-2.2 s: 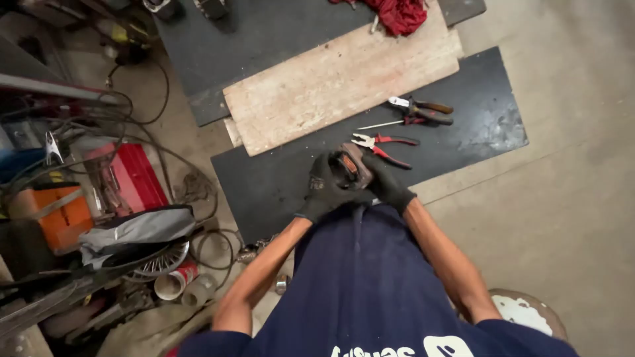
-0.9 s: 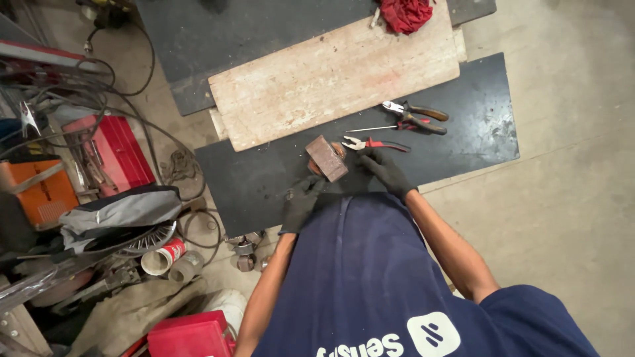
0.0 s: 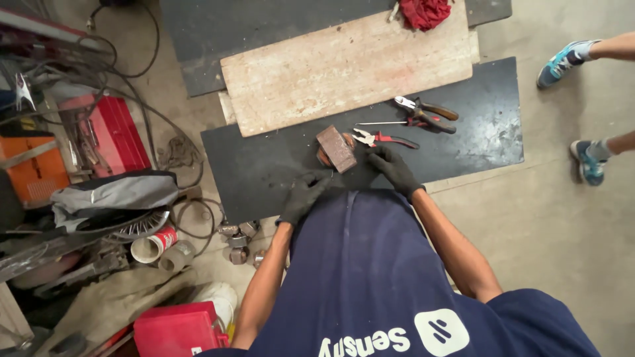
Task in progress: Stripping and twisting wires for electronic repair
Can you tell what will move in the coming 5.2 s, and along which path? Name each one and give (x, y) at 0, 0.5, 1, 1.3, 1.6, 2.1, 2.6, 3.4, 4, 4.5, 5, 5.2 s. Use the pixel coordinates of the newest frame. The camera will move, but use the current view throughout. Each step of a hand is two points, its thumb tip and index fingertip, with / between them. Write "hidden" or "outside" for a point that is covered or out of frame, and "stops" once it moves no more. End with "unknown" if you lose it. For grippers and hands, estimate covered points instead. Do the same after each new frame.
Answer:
thin copper wire: hidden hidden hidden hidden (351, 140) (353, 133) (348, 119) (350, 124) (328, 150) (310, 172) (284, 161) (278, 166)
left hand: (334, 172)/(326, 174) (334, 171)/(333, 171) (332, 171)/(330, 170) (332, 169)/(328, 168) (331, 171)/(328, 169) (328, 169)/(324, 167) (308, 160)/(309, 165) (312, 161)/(310, 166) (312, 160)/(308, 159) (301, 157)/(301, 164) (231, 154)/(236, 158) (163, 168)/(170, 176)
right hand: (368, 153)/(367, 151) (368, 155)/(366, 153) (353, 151)/(355, 151) (351, 152)/(356, 152) (355, 142)/(362, 138) (358, 129)/(364, 128) (353, 112)/(353, 105) (358, 120)/(357, 111) (370, 129)/(372, 118) (391, 144)/(391, 140) (365, 153)/(365, 149) (366, 150)/(367, 145)

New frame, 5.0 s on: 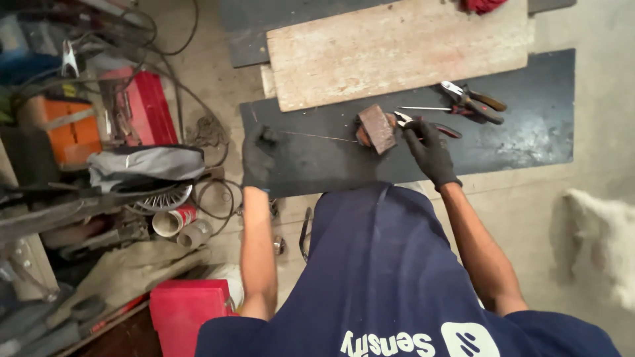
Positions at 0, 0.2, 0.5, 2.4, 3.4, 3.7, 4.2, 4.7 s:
rusty motor stator with copper coils: (377, 129) (377, 129) (377, 129) hidden hidden (338, 142) (342, 145) (348, 141)
thin copper wire: (316, 137) (310, 140) (333, 136) hidden hidden (355, 66) stops
left hand: (264, 125)/(269, 129) (199, 129)/(205, 138) (138, 160)/(145, 160) unknown

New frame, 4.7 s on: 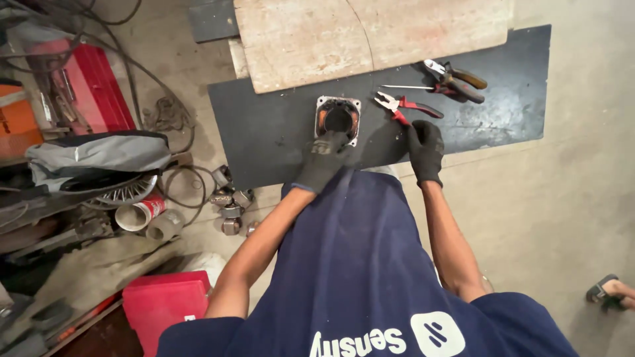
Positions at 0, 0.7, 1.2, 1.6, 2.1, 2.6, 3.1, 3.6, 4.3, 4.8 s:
thin copper wire: (365, 40) (341, 39) (323, 39) (395, 37) (378, 65) (364, 88) (366, 44) (362, 63) (349, 44) hidden
left hand: (355, 143)/(348, 135) (349, 136)/(340, 133) (343, 131)/(339, 130) (312, 129)/(310, 134) (322, 138)/(315, 137) (326, 136)/(320, 134) (322, 137)/(320, 134) (319, 135)/(318, 132) (333, 128)/(331, 131) (338, 125)/(336, 130)
right hand: (411, 124)/(416, 120) (441, 98)/(441, 92) (450, 88)/(461, 73) (449, 87)/(457, 71) (372, 110)/(369, 93) (362, 66)/(363, 72) (353, 76)/(353, 80) (370, 65)/(361, 71) (347, 87)/(348, 80) (351, 96)/(347, 88)

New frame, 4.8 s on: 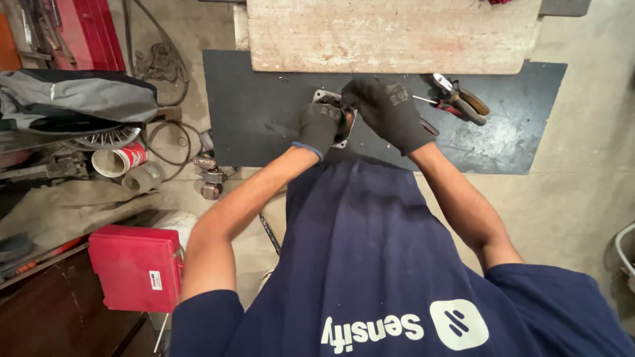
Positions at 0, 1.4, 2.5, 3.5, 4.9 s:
rusty motor stator with copper coils: (336, 117) (332, 116) (330, 134) (346, 164) (353, 123)
left hand: (334, 117)/(331, 122) (344, 125)/(331, 121) (285, 146)/(288, 174) (425, 81)/(427, 59) (325, 99)/(320, 101)
right hand: (349, 99)/(347, 90) (334, 111)/(338, 116) (334, 166)/(326, 111) (336, 144)/(349, 149) (373, 130)/(372, 125)

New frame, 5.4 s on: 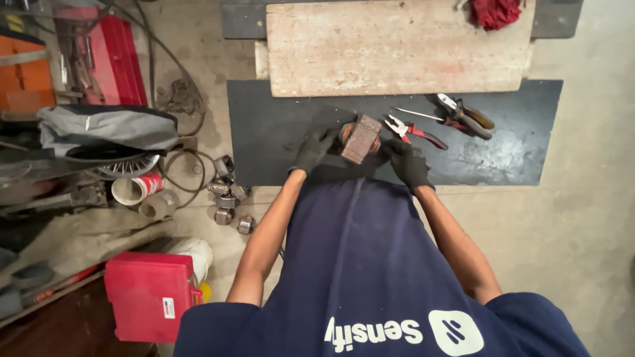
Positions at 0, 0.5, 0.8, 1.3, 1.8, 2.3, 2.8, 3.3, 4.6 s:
rusty motor stator with copper coils: (360, 139) (360, 139) (360, 139) (378, 141) (372, 139) (374, 138) (375, 134) (371, 133) (278, 141)
thin copper wire: hidden (445, 181) (508, 197) (477, 182) (443, 166) (384, 158) hidden hidden hidden
left hand: (338, 131)/(331, 128) (334, 130)/(333, 132) (332, 129)/(334, 131) (386, 121)/(369, 106) (385, 145)/(380, 112) (385, 142)/(378, 114) (381, 151)/(372, 109) (383, 151)/(358, 117) (283, 172)/(252, 170)
right hand: (387, 150)/(385, 141) (498, 198)/(495, 190) (562, 226)/(557, 216) (385, 145)/(389, 131) (465, 173)/(464, 173) (609, 246)/(610, 252) (428, 151)/(423, 136) (409, 153)/(400, 157) (293, 149)/(306, 108)

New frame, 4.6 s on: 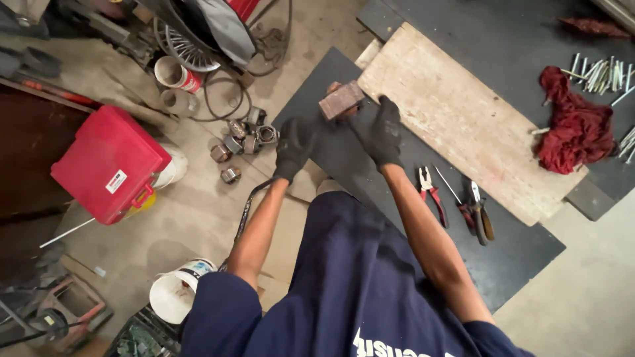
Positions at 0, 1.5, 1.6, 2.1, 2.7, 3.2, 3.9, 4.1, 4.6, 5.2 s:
rusty motor stator with copper coils: (341, 101) (377, 146) (376, 147) (377, 137) (385, 153) (383, 147) (321, 75) (326, 77) (327, 77) (329, 81)
thin copper wire: hidden hidden hidden hidden hidden hidden hidden hidden (360, 135) (349, 92)
left hand: (318, 133)/(296, 114) (337, 130)/(334, 121) (340, 124)/(330, 123) (343, 137)/(338, 131) (464, 97)/(464, 81) (355, 100)/(353, 101) (298, 101)/(292, 97) (310, 92)/(303, 71) (315, 89)/(305, 74) (317, 58)/(319, 60)
right hand: (348, 115)/(380, 97) (359, 160)/(395, 130) (359, 160)/(394, 130) (359, 145)/(392, 126) (359, 165)/(398, 143) (357, 161)/(392, 131) (300, 97)/(328, 56) (345, 91)/(364, 64) (433, 98)/(450, 85) (347, 94)/(347, 98)

